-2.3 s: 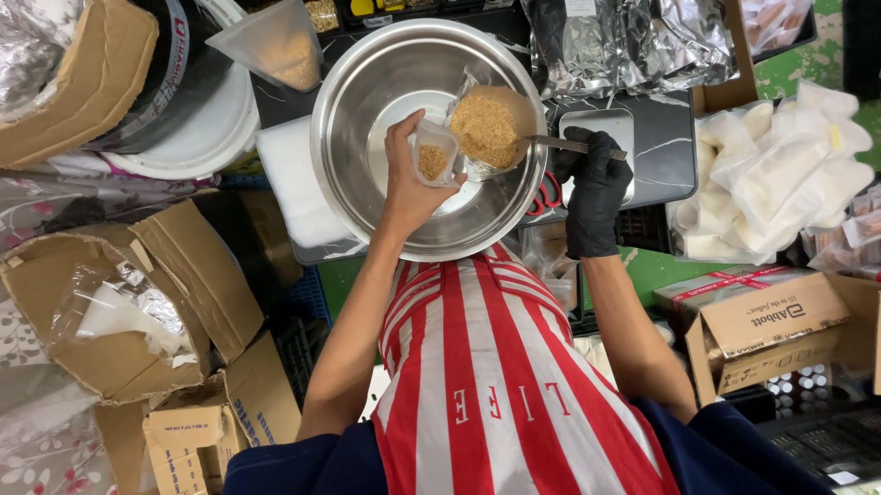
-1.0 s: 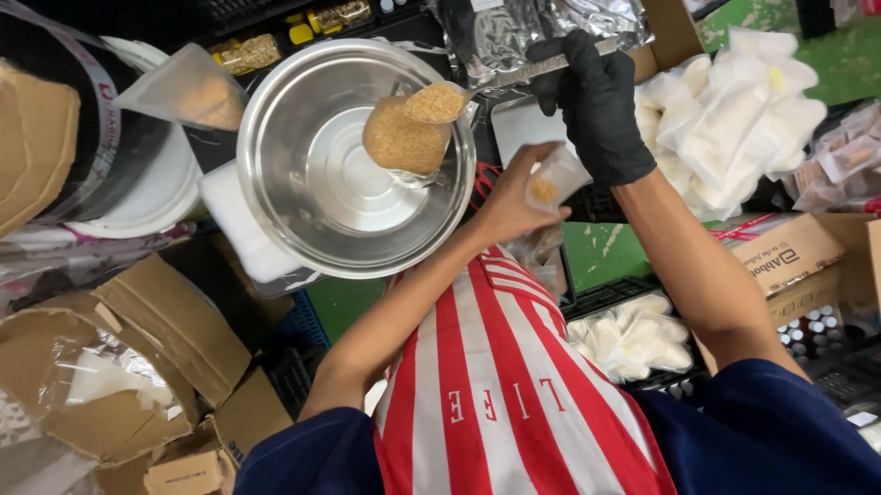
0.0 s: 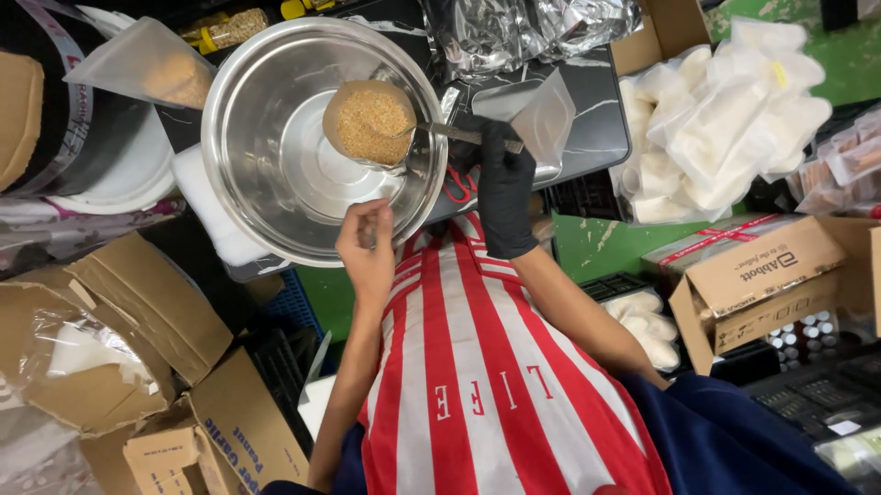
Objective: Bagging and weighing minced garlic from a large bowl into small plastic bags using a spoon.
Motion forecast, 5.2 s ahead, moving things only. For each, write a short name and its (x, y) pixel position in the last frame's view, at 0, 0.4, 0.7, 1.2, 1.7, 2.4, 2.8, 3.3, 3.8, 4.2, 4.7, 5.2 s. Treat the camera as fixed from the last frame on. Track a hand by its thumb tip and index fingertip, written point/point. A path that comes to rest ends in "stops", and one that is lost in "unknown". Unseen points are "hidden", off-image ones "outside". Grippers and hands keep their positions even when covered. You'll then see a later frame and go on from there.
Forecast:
metal spoon: (447, 131) (434, 151) (441, 154) (455, 139) (414, 130) (308, 178) (370, 152) (421, 143) (330, 185) (651, 116) (711, 151) (725, 149)
small frosted zip bag: (540, 124) (540, 124) (537, 134) (426, 160) (260, 199) (264, 144) (286, 160) (294, 158) (310, 153) (442, 170) (542, 124) (530, 133)
left hand: (386, 208)/(387, 201) (465, 228)/(469, 211) (541, 182)/(513, 89) (523, 203)/(516, 178) (346, 206)/(249, 146) (329, 162)/(238, 109) (341, 177)/(264, 128) (342, 175)/(263, 124) (356, 170)/(274, 114) (482, 213)/(448, 105) (554, 182)/(532, 66) (457, 102)/(462, 102)
right hand: (485, 120)/(464, 121) (471, 150)/(453, 144) (481, 159)/(461, 150) (492, 131)/(480, 125) (479, 130)/(456, 118) (350, 210)/(345, 213) (387, 148)/(376, 141) (464, 138)/(446, 132) (362, 213)/(345, 198) (736, 211)/(716, 170) (782, 233)/(759, 213) (795, 218)/(777, 202)

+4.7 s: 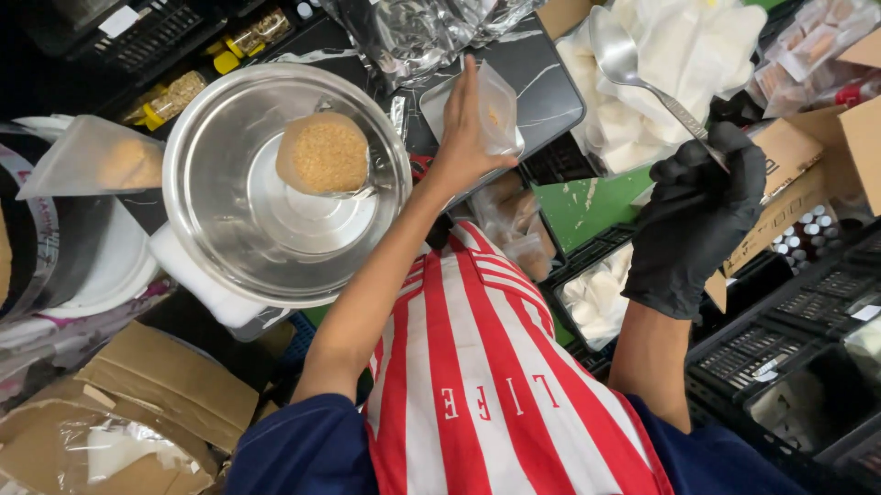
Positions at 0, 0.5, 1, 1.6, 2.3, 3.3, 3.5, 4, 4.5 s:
metal spoon: (658, 94) (671, 87) (658, 95) (575, 82) (241, 218) (337, 187) (375, 172) (382, 172) (390, 169)
thin strip of foil packaging: (398, 114) hidden hidden (421, 70) outside hidden hidden hidden hidden
left hand: (521, 161)/(466, 58) (408, 110)/(414, 108) (409, 118)/(416, 109) (343, 63)/(332, 69) outside (253, 193)/(272, 153) (289, 207)/(284, 199) (459, 147)/(441, 111) (516, 165)/(496, 85)
right hand: (748, 153)/(721, 140) (757, 134)/(735, 123) (740, 132)/(715, 124) (658, 120)/(633, 110) (315, 216)/(306, 206) (360, 175)/(343, 180) (403, 158)/(386, 161) (417, 163)/(396, 164) (415, 155)/(395, 160)

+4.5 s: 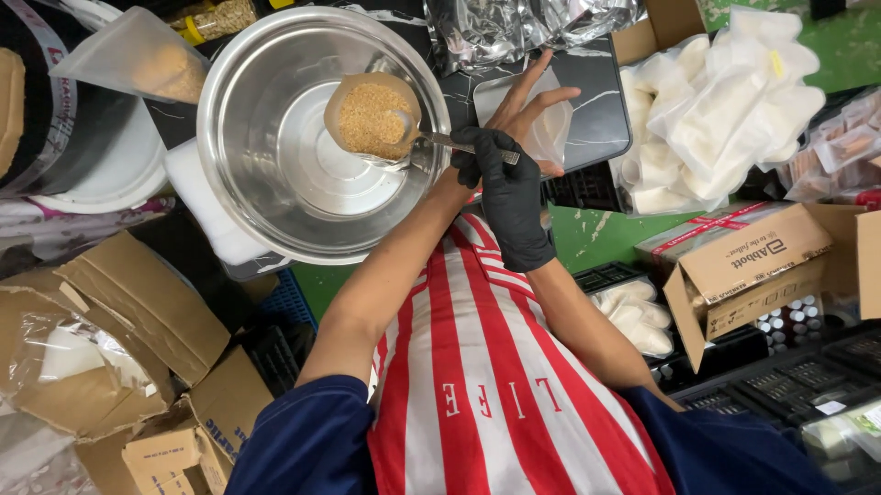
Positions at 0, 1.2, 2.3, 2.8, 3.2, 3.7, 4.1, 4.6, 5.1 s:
metal spoon: (452, 143) (467, 125) (683, 150) (684, 118) (606, 72) (667, 82) (720, 106) (448, 133) (404, 121)
small frosted zip bag: (545, 121) (300, 188) (546, 120) (535, 122) (535, 122) (535, 122) (553, 114) (286, 224) (271, 172)
left hand: (565, 175)/(571, 90) (350, 194)/(251, 149) (567, 162)/(545, 74) (527, 191)/(488, 95) (268, 235)/(237, 220) (483, 180)/(485, 150) (568, 158)/(560, 65) (348, 240)/(249, 154) (320, 178)/(236, 134)
right hand: (482, 136)/(458, 136) (547, 128)/(522, 129) (795, 245)/(765, 215) (792, 181)/(737, 157) (729, 118)/(671, 97) (794, 160)/(716, 96) (833, 197)/(769, 143) (508, 117)/(483, 127) (437, 109)/(419, 117)

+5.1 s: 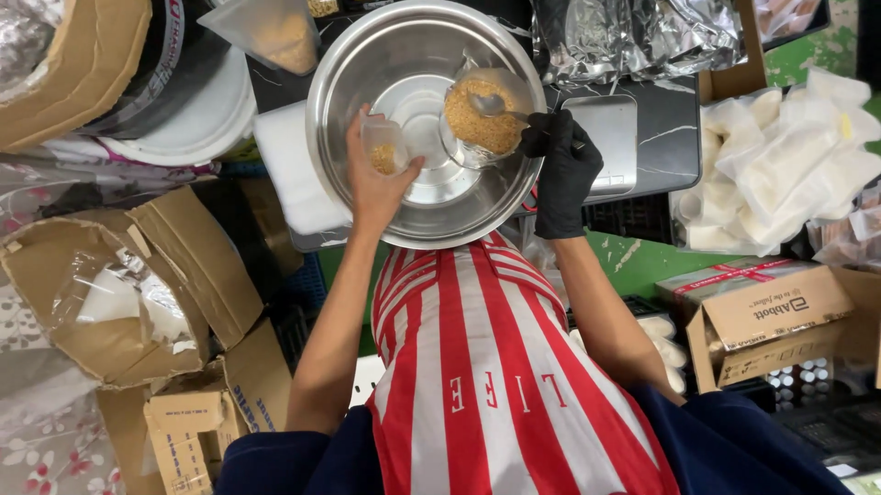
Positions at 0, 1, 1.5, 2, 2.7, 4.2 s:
metal spoon: (523, 117) (515, 124) (519, 125) (511, 119) (487, 156) (838, 118)
small frosted zip bag: (384, 146) (403, 138) (405, 138) (410, 136) (426, 131) (696, 130)
left hand: (422, 160)/(359, 105) (437, 157)/(377, 100) (441, 153)/(379, 98) (444, 153)/(386, 99) (454, 154)/(403, 93) (534, 182)/(524, 160)
right hand: (562, 110)/(537, 116) (562, 118)/(539, 124) (572, 123)/(545, 130) (552, 113)/(523, 119) (544, 168)/(514, 183) outside

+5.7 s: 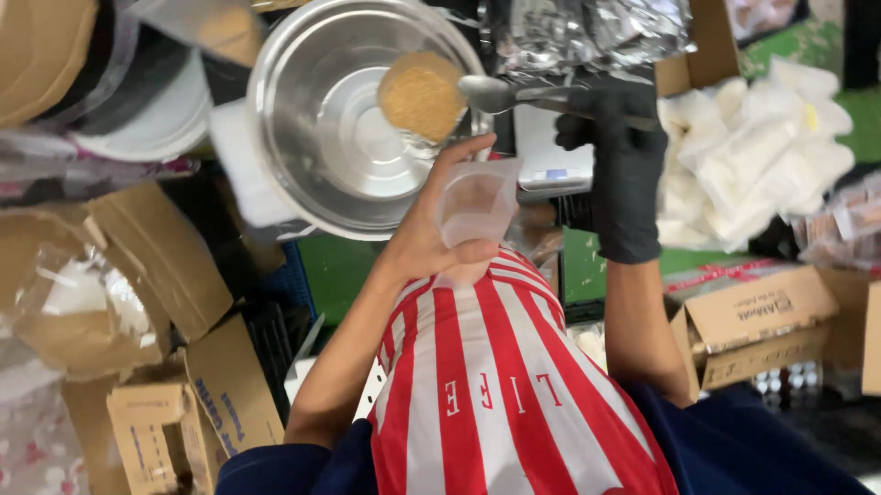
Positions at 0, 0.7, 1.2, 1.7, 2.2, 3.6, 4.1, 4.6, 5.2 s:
metal spoon: (551, 96) (411, 128) stops
small frosted zip bag: (476, 213) (368, 215) (363, 184) (300, 221) (237, 233) (59, 260) (185, 56) (175, 48) (175, 48)
left hand: (500, 258)/(486, 136) (310, 229)/(377, 97) (387, 183)/(354, 146) (305, 201)/(297, 203) (240, 216)/(242, 217) (25, 263)/(50, 261) (142, 52)/(164, 49) (275, 163)/(216, 147) (201, 159)/(204, 157)
right hand: (601, 93)/(581, 95) (415, 198)/(416, 145) (392, 152)/(408, 138) (315, 194)/(320, 182) (235, 209)/(219, 200) (309, 188)/(342, 209) (383, 178)/(414, 207) (416, 179)/(433, 213) (380, 194)/(404, 213)

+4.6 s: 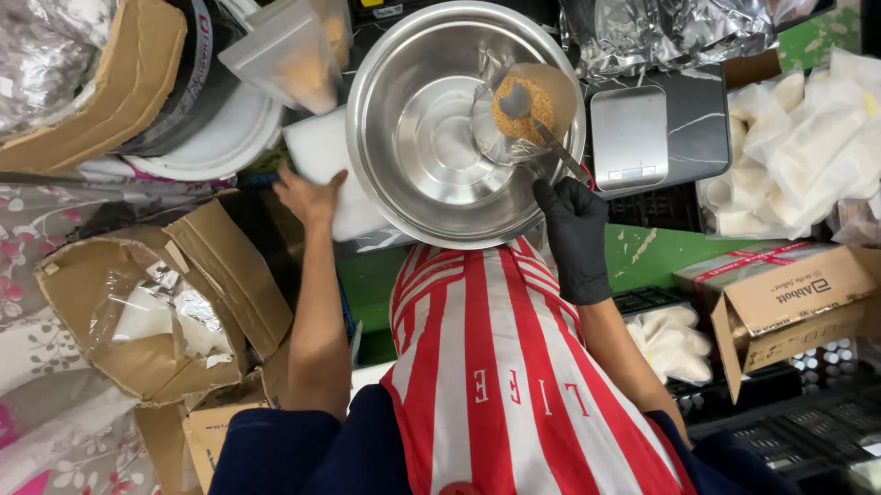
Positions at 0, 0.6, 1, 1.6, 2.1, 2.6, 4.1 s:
empty frosted zip bag: hidden (318, 162) (431, 181) (480, 115) (472, 229) (458, 166) (498, 174)
left hand: (344, 173)/(285, 161) (307, 176)/(309, 174) (406, 199)/(389, 184) (498, 216)/(497, 226) (505, 276)/(478, 297) (473, 230)/(475, 254) (423, 181)/(404, 156)
right hand: (534, 184)/(557, 217) (500, 201)/(527, 219) (446, 209)/(458, 207) (507, 152)/(492, 151) (488, 260)/(505, 269) (471, 204)/(488, 190) (546, 165)/(557, 193)

